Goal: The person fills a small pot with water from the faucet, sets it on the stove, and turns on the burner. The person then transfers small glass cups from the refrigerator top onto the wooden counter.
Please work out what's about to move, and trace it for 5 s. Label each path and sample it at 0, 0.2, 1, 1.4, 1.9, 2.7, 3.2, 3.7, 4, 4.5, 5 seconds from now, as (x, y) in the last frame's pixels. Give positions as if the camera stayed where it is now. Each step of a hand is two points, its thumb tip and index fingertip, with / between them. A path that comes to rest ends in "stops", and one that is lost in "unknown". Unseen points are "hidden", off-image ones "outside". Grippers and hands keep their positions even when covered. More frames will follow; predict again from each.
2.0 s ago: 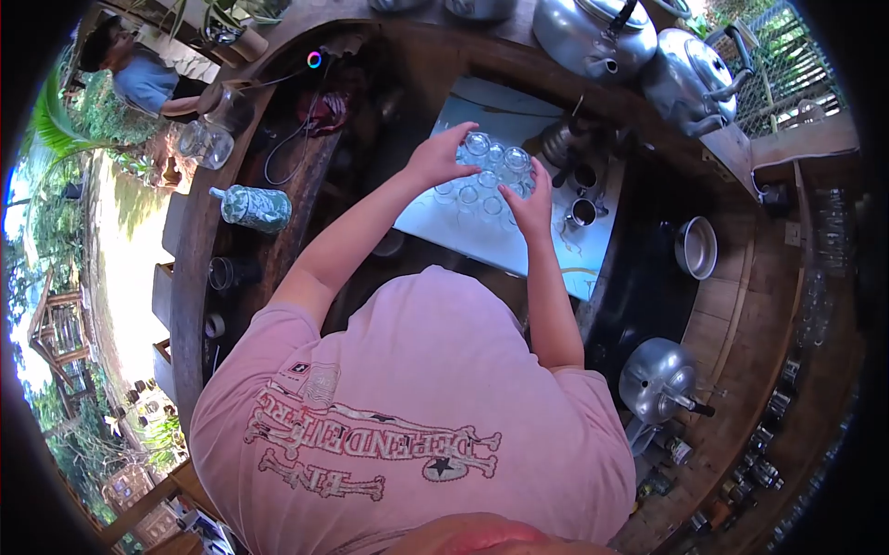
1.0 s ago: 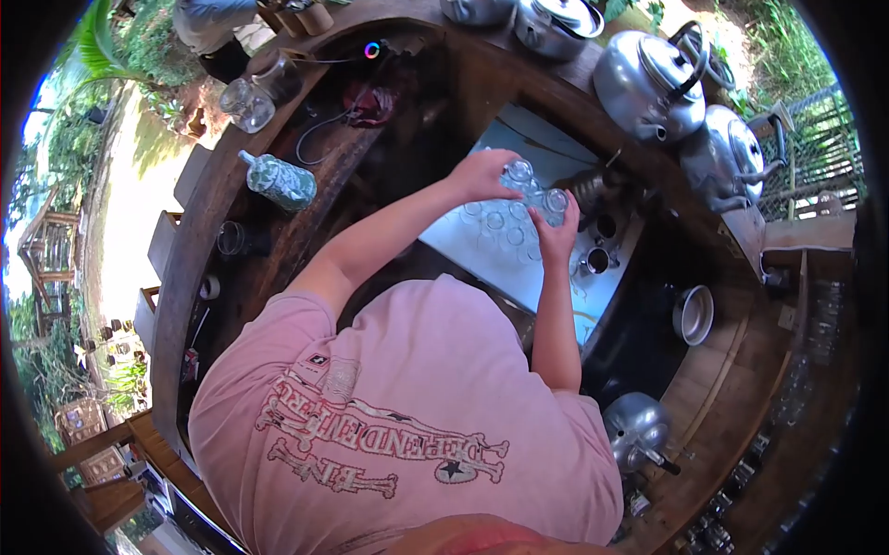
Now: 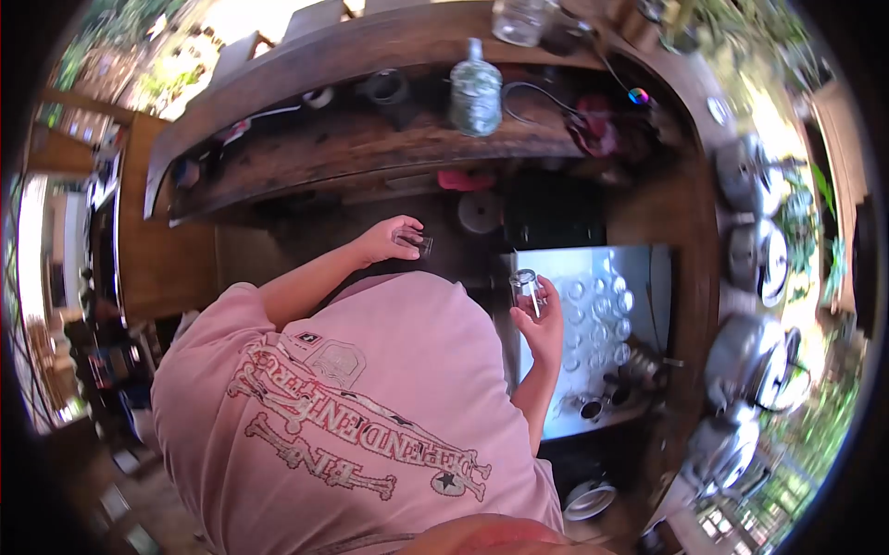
small clear glass cup: (413, 241) (367, 227) (257, 154) stops
small clear glass cup: (526, 291) (489, 261) (289, 135) (256, 131) stops
small clear glass cup: hidden hidden hidden hidden hidden hidden (621, 355) (621, 355) (617, 350) (480, 262) (293, 173)
small clear glass cup: hidden hidden hidden hidden hidden hidden (598, 362) (596, 362) (594, 380) (558, 374) (383, 212)
left hand: (416, 252)/(421, 224) (373, 234)/(374, 210) (263, 156)/(254, 140) (253, 162)/(247, 148) (223, 148)/(224, 144) (285, 179)/(289, 178) (479, 284)/(494, 281) (583, 335)/(611, 345) (592, 339)/(607, 348) (466, 271)/(473, 250) (301, 175)/(287, 160)
right hand: (513, 308)/(538, 276) (485, 271)/(502, 243) (286, 141)/(292, 120) (259, 138)/(254, 118) (276, 138)/(278, 111) (399, 240)/(419, 229) (541, 357)/(560, 361) (582, 346)/(605, 360) (590, 363)/(603, 368) (563, 377)/(579, 364) (390, 217)/(407, 201)

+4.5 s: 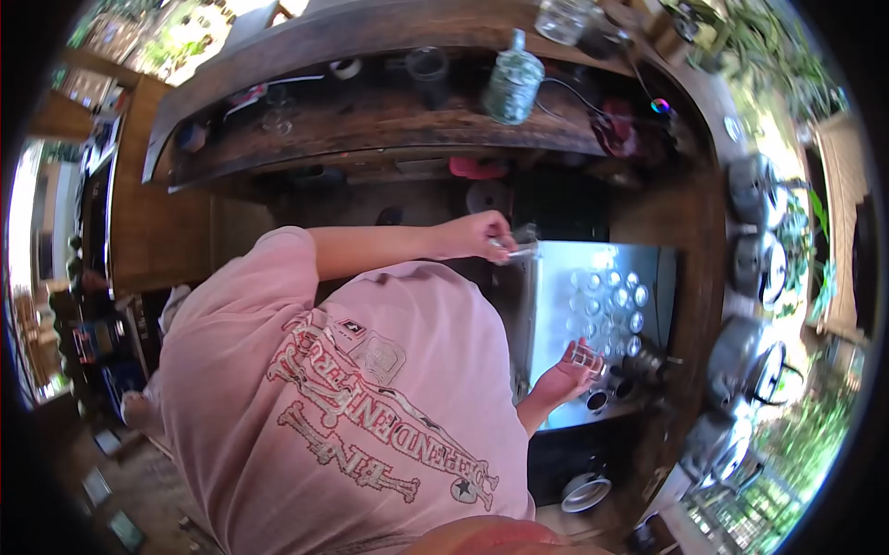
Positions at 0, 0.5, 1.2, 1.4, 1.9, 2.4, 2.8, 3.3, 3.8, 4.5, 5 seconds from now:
small clear glass cup: (276, 121) (276, 121) (276, 121) (276, 121) (264, 127) (248, 134) (240, 140) (238, 129) stops
small clear glass cup: (278, 97) (278, 97) (278, 97) (278, 97) (278, 97) (258, 108) (243, 117) stops
small clear glass cup: (515, 246) (316, 142) (301, 126) (305, 122) (299, 117) (293, 115) (287, 114) (281, 112) (283, 118) (254, 128) (258, 123)
small clear glass cup: (585, 359) (418, 187) (295, 91) (295, 89) (292, 90) (292, 90) (292, 90) (295, 91) (298, 93) (261, 108) (262, 116)
left hand: (505, 253)/(510, 233) (325, 144)/(311, 127) (304, 127)/(294, 119) (290, 150)/(283, 144) (266, 130)/(255, 118) (253, 134)/(242, 125) (247, 141)/(234, 131) (246, 143)/(230, 136) (282, 122)/(279, 98) (252, 132)/(248, 109) (253, 129)/(249, 106)
right hand: (588, 363)/(601, 351) (422, 194)/(439, 180) (306, 105)/(303, 81) (313, 103)/(309, 81) (292, 124)/(295, 96) (271, 105)/(264, 87) (244, 115)/(233, 109) (277, 98)/(266, 92) (299, 99)/(291, 79) (266, 111)/(253, 95) (268, 115)/(261, 93)

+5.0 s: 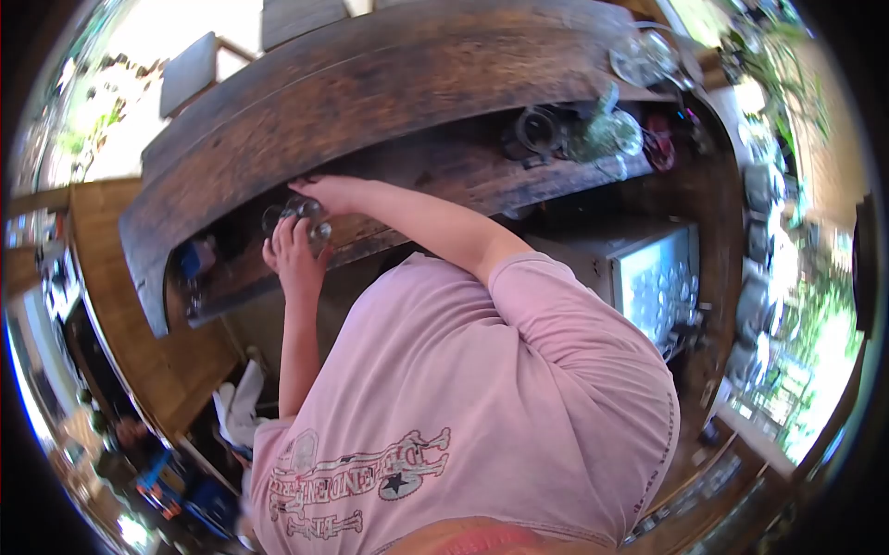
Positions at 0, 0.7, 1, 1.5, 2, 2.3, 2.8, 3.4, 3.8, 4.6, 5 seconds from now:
small clear glass cup: hidden hidden (694, 287) (694, 287) (691, 287) (705, 305) (659, 300) (428, 269) (348, 226) (339, 227) (340, 230)
small clear glass cup: hidden hidden (691, 303) (691, 303) (693, 306) (710, 323) (655, 340) (590, 273) (449, 228) (330, 193) (334, 198)
left hand: (323, 244)/(306, 218) (486, 240)/(500, 228) (591, 278)/(608, 269) (699, 315)/(710, 306) (693, 295)/(700, 282) (709, 314)/(718, 302) (669, 316)/(670, 288) (451, 280)/(433, 260) (356, 244)/(343, 218) (335, 247)/(316, 223) (337, 246)/(320, 222)
right hand: (314, 209)/(289, 181) (555, 281)/(561, 261) (614, 315)/(620, 304) (691, 316)/(710, 311) (686, 307)/(699, 303) (708, 321)/(715, 320) (675, 321)/(658, 309) (603, 277)/(580, 257) (446, 237)/(441, 206) (340, 203)/(320, 178) (360, 198)/(339, 174)

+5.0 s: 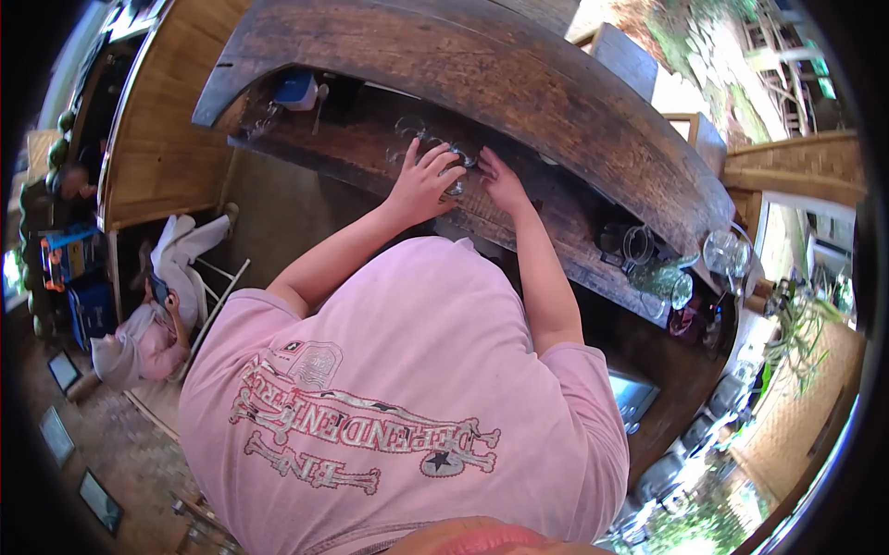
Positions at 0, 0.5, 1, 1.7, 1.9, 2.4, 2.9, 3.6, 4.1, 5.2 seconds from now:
small clear glass cup: hidden hidden hidden (645, 436) (646, 431) (630, 431) (607, 401) (478, 196) (480, 201) (476, 190)
small clear glass cup: hidden hidden hidden (626, 431) (624, 430) (604, 468) (590, 432) (593, 344) (538, 248) (491, 163)
left hand: (452, 197)/(463, 169) (482, 211)/(507, 192) unknown
right hand: (484, 177)/(484, 145) (538, 279)/(547, 258) (557, 385)/(569, 376) (626, 426)/(628, 437) (623, 427)/(624, 433) (604, 473)/(608, 466) (599, 431)/(596, 425) (600, 347)/(595, 331) (531, 252)/(544, 232) (506, 175)/(493, 138)

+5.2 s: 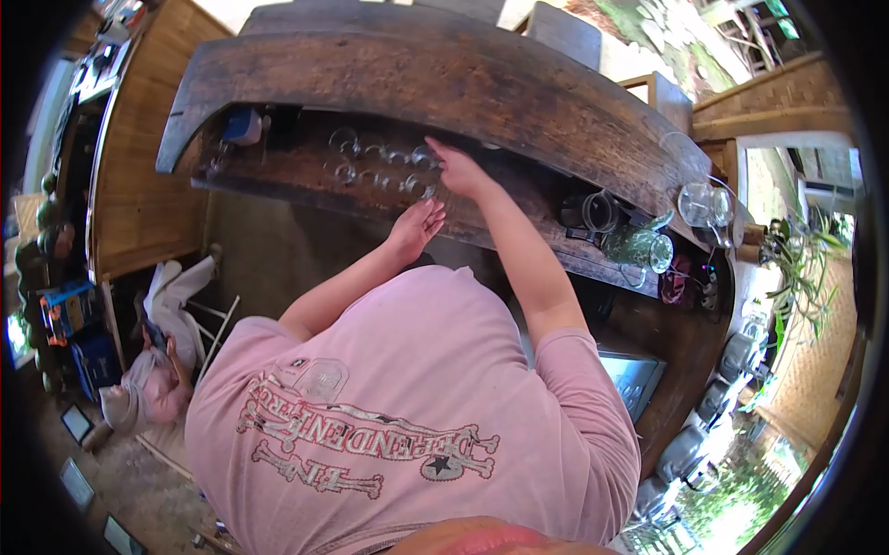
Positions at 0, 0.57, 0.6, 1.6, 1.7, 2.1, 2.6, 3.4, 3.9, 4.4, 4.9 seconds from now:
small clear glass cup: (599, 419) (599, 419) (599, 419) (599, 419) (599, 419) (598, 422) (602, 424) (595, 375) (462, 224) (446, 203) (446, 196)
small clear glass cup: (590, 430) (590, 430) (590, 430) (590, 430) (590, 430) (585, 436) (584, 456) (622, 411) (569, 330) (515, 218) (479, 185)
left hand: (428, 199)/(433, 196) (448, 218)/(449, 211) (450, 220)/(451, 213) (597, 412)/(606, 408) (600, 427)/(610, 426) (596, 424)/(603, 431) (601, 427)/(602, 430) (593, 391)/(608, 360) (480, 233)/(460, 212) (459, 212)/(432, 192) (455, 224)/(454, 216)
right hand: (445, 168)/(426, 134) (481, 205)/(484, 167) (487, 214)/(491, 176) (586, 436)/(596, 444) (590, 433)/(600, 443) (584, 435)/(592, 441) (587, 465)/(593, 455) (623, 421)/(630, 392) (569, 333)/(577, 311) (500, 230)/(512, 199) (474, 196)/(487, 164)

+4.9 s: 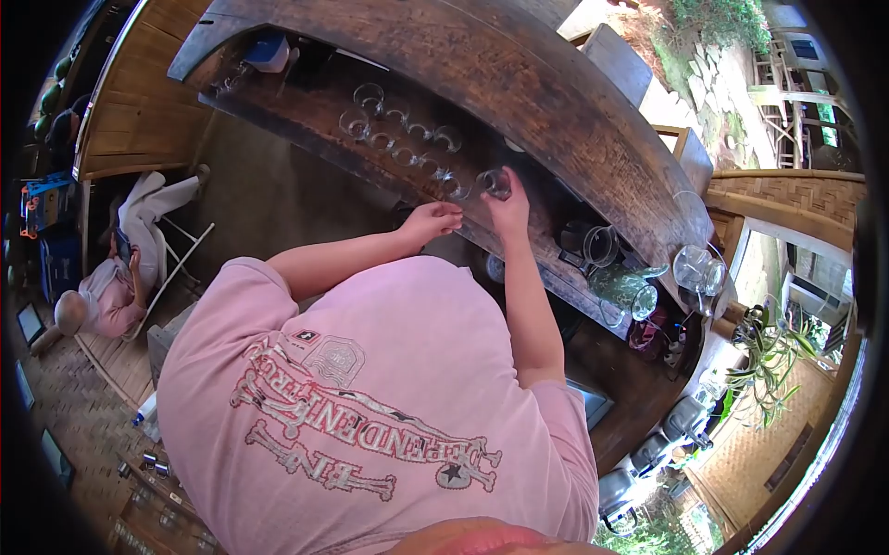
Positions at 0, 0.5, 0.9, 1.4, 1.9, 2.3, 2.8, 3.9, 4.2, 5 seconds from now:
small clear glass cup: (493, 183) (473, 156) stops
small clear glass cup: (555, 405) (555, 405) (555, 405) (555, 405) (555, 405) (555, 407) (552, 405) (464, 216) (470, 210) (478, 211)
small clear glass cup: (544, 416) (544, 416) (544, 416) (544, 416) (544, 416) (542, 417) (534, 458) (524, 315) (515, 257) (497, 168)
left hand: (457, 214)/(457, 205) (460, 210)/(465, 201) (463, 231)/(468, 220) (493, 288)/(502, 280) (543, 392)/(553, 386) (556, 428)/(570, 427) (553, 417)/(566, 415) (480, 237)/(469, 207) (481, 224)/(470, 194) (480, 237)/(479, 227)
right hand: (484, 192)/(506, 164) (485, 168)/(486, 137) (505, 211)/(513, 187) (508, 350)/(516, 338) (528, 424)/(536, 424) (547, 431)/(555, 436) (543, 475)/(553, 465) (518, 337)/(536, 310) (505, 273)/(523, 247) (490, 183)/(504, 153)

